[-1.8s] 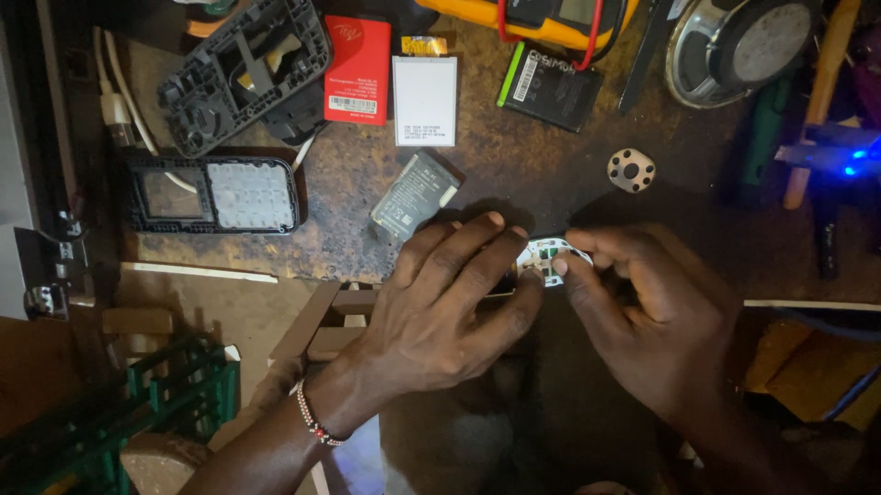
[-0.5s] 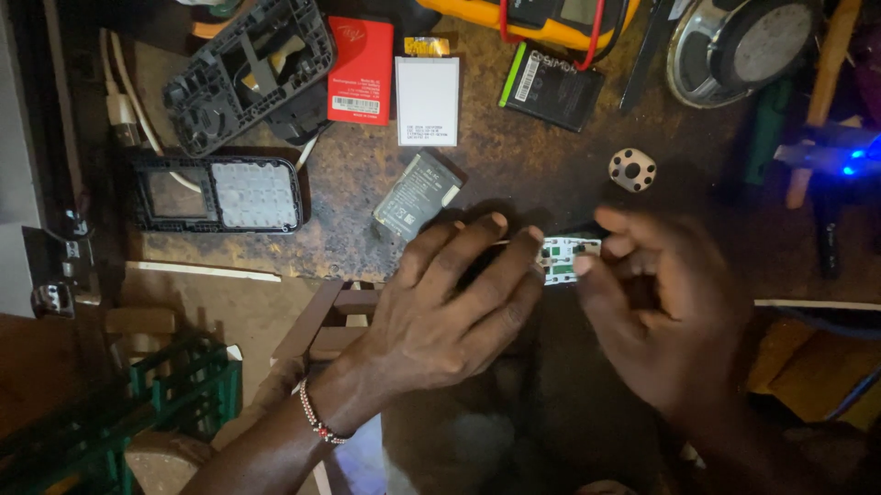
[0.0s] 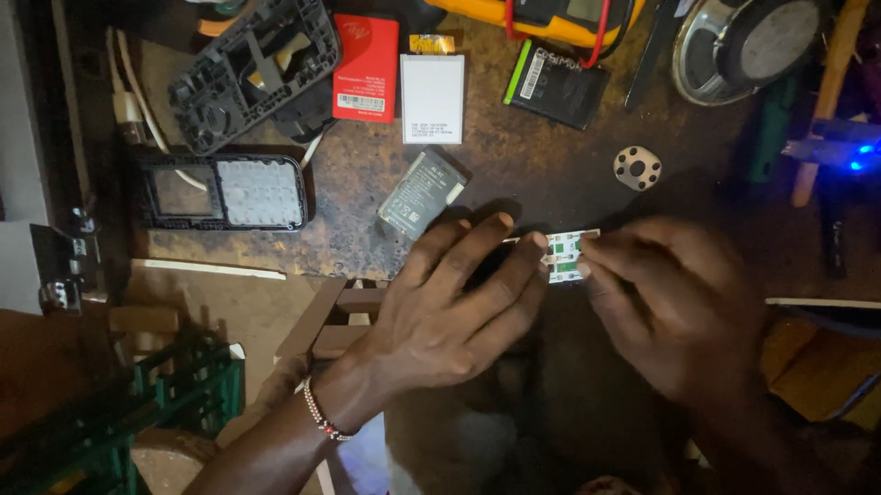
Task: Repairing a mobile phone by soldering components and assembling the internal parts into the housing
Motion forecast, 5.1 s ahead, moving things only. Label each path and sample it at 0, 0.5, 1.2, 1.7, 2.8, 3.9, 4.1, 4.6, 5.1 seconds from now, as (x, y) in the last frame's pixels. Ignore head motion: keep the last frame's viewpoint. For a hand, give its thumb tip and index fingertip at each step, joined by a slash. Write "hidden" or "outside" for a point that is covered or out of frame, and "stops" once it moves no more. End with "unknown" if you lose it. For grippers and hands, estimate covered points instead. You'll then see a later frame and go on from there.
phone circuit board with screen and white keypad film: (553, 257) (552, 258) (536, 274) (543, 276) (550, 284) (626, 225) (628, 223) (622, 227) (619, 243)
dark grey plastic phone housing frame: (257, 70) (257, 70) (257, 70) (257, 70) (257, 70) (270, 136) (352, 203) (483, 305) (470, 265)
left hand: (524, 296)/(541, 279) (528, 293)/(535, 290) (488, 306)/(502, 239) (523, 314)/(510, 289) (291, 259)/(272, 212) (239, 259)/(218, 282) (276, 270)/(251, 275) (420, 370)/(449, 331) (466, 310)/(447, 270)
right hand: (592, 255)/(589, 240) (609, 249)/(605, 237) (632, 253)/(613, 241) (631, 251)/(624, 224) (565, 304)/(562, 244) (635, 265)/(658, 204) (634, 263)/(663, 198) (630, 270)/(655, 199) (617, 274)/(655, 203)

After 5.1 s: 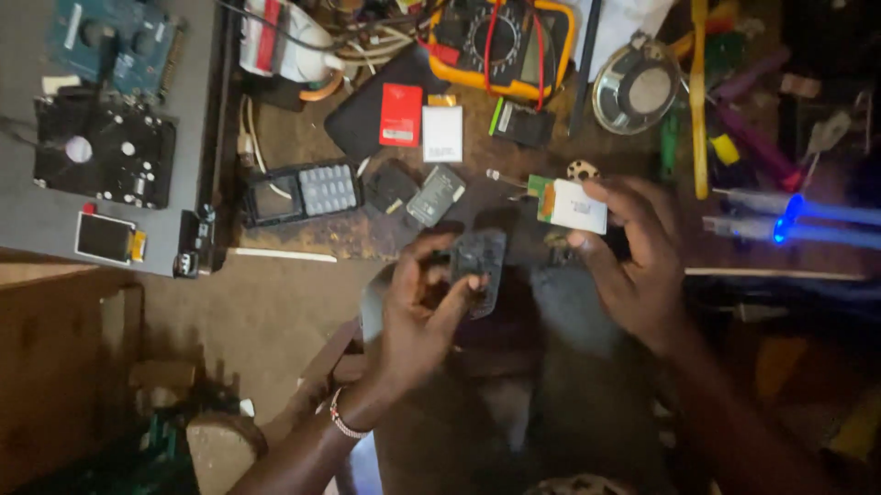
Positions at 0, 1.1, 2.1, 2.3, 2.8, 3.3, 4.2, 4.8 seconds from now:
phone circuit board with screen and white keypad film: (573, 206) (519, 258) (508, 273) (500, 276) (497, 275) (499, 288) (501, 287) (505, 278)
dark grey plastic phone housing frame: (476, 271) (520, 271) (508, 242) (505, 234) (505, 229) (499, 225) (492, 230) (496, 242)
left hand: (473, 276)/(458, 247) (450, 276)/(477, 239) (454, 279)/(450, 222) (454, 281)/(447, 223) (452, 270)/(443, 229) (458, 285)/(447, 222) (463, 285)/(446, 228) (461, 280)/(455, 246)
right hand: (574, 228)/(591, 177) (520, 283)/(538, 243) (517, 293)/(527, 269) (507, 294)/(514, 273) (511, 296)/(510, 277) (499, 308)/(519, 277) (507, 300)/(520, 287) (529, 292)/(527, 269)

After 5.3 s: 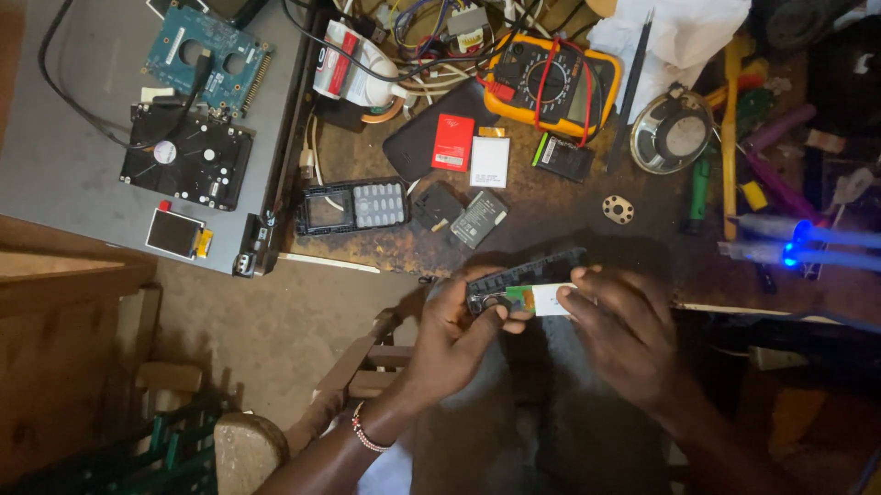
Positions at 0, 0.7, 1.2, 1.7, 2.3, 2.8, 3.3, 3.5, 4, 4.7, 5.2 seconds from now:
phone circuit board with screen and white keypad film: (545, 300) (554, 282) (531, 323) (523, 334) (522, 346) (525, 346) (526, 349) (526, 349) (529, 346) (540, 344) (537, 350)
dark grey plastic phone housing frame: (526, 279) (535, 284) (525, 337) (518, 331) (521, 340) (522, 340) (523, 342) (523, 342) (525, 343) (538, 338) (535, 342)
left hand: (505, 311)/(506, 273) (508, 318)/(508, 282) (506, 310)/(552, 311) (496, 303)/(523, 303) (503, 319)/(537, 306) (512, 334)/(540, 313) (517, 335)/(543, 323) (516, 333)/(544, 318) (524, 332)/(534, 319) (531, 352)/(536, 334) (530, 352)/(530, 351)
right hand: (567, 304)/(559, 297) (589, 303)/(625, 238) (576, 319)/(564, 297) (547, 396)/(545, 379) (564, 336)/(568, 292) (560, 345)/(559, 319) (560, 348)/(560, 336) (567, 346)/(564, 334) (552, 346)/(562, 305) (562, 350)/(554, 323) (559, 341)/(553, 326)

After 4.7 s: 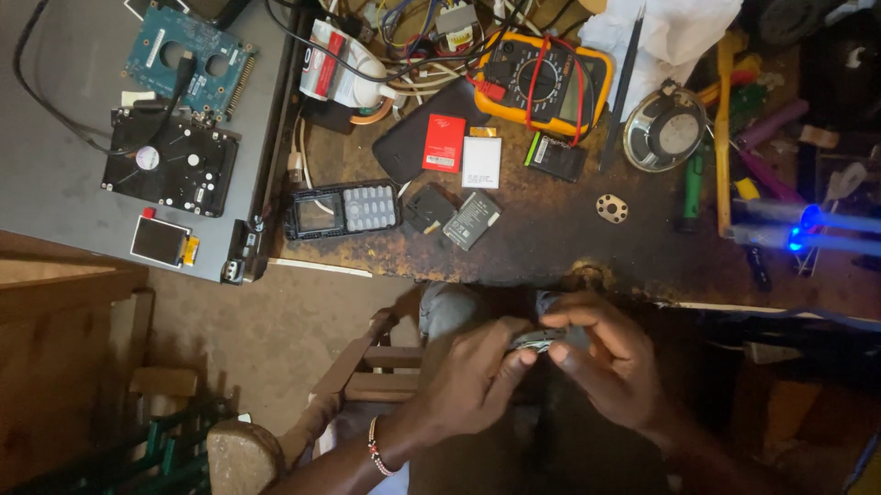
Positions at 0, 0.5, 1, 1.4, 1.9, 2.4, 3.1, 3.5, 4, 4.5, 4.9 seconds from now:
phone circuit board with screen and white keypad film: (535, 344) (533, 350) (521, 347) (509, 346) (509, 351) (508, 349) (509, 346) (512, 344) (507, 337) (516, 340) (521, 337)
dark grey plastic phone housing frame: (534, 338) (531, 342) (518, 345) (509, 348) (510, 352) (508, 349) (509, 344) (512, 343) (507, 336) (513, 338) (518, 334)
left hand: (527, 353)/(532, 334) (526, 353)/(526, 351) (519, 336)/(523, 316) (515, 323)/(514, 308) (519, 329)/(519, 322) (513, 323)/(517, 327) (518, 324)/(524, 322) (519, 323)/(525, 326) (513, 319)/(517, 314) (515, 333)/(511, 313) (519, 338)/(518, 313)
right hand: (558, 350)/(550, 323) (555, 341)/(549, 326) (532, 342)/(537, 323) (529, 342)/(530, 328) (534, 343)/(528, 335) (531, 350)/(524, 331) (545, 332)/(539, 332) (543, 327)/(542, 337) (540, 329)/(543, 315) (541, 327)/(541, 318) (544, 328)/(547, 325)

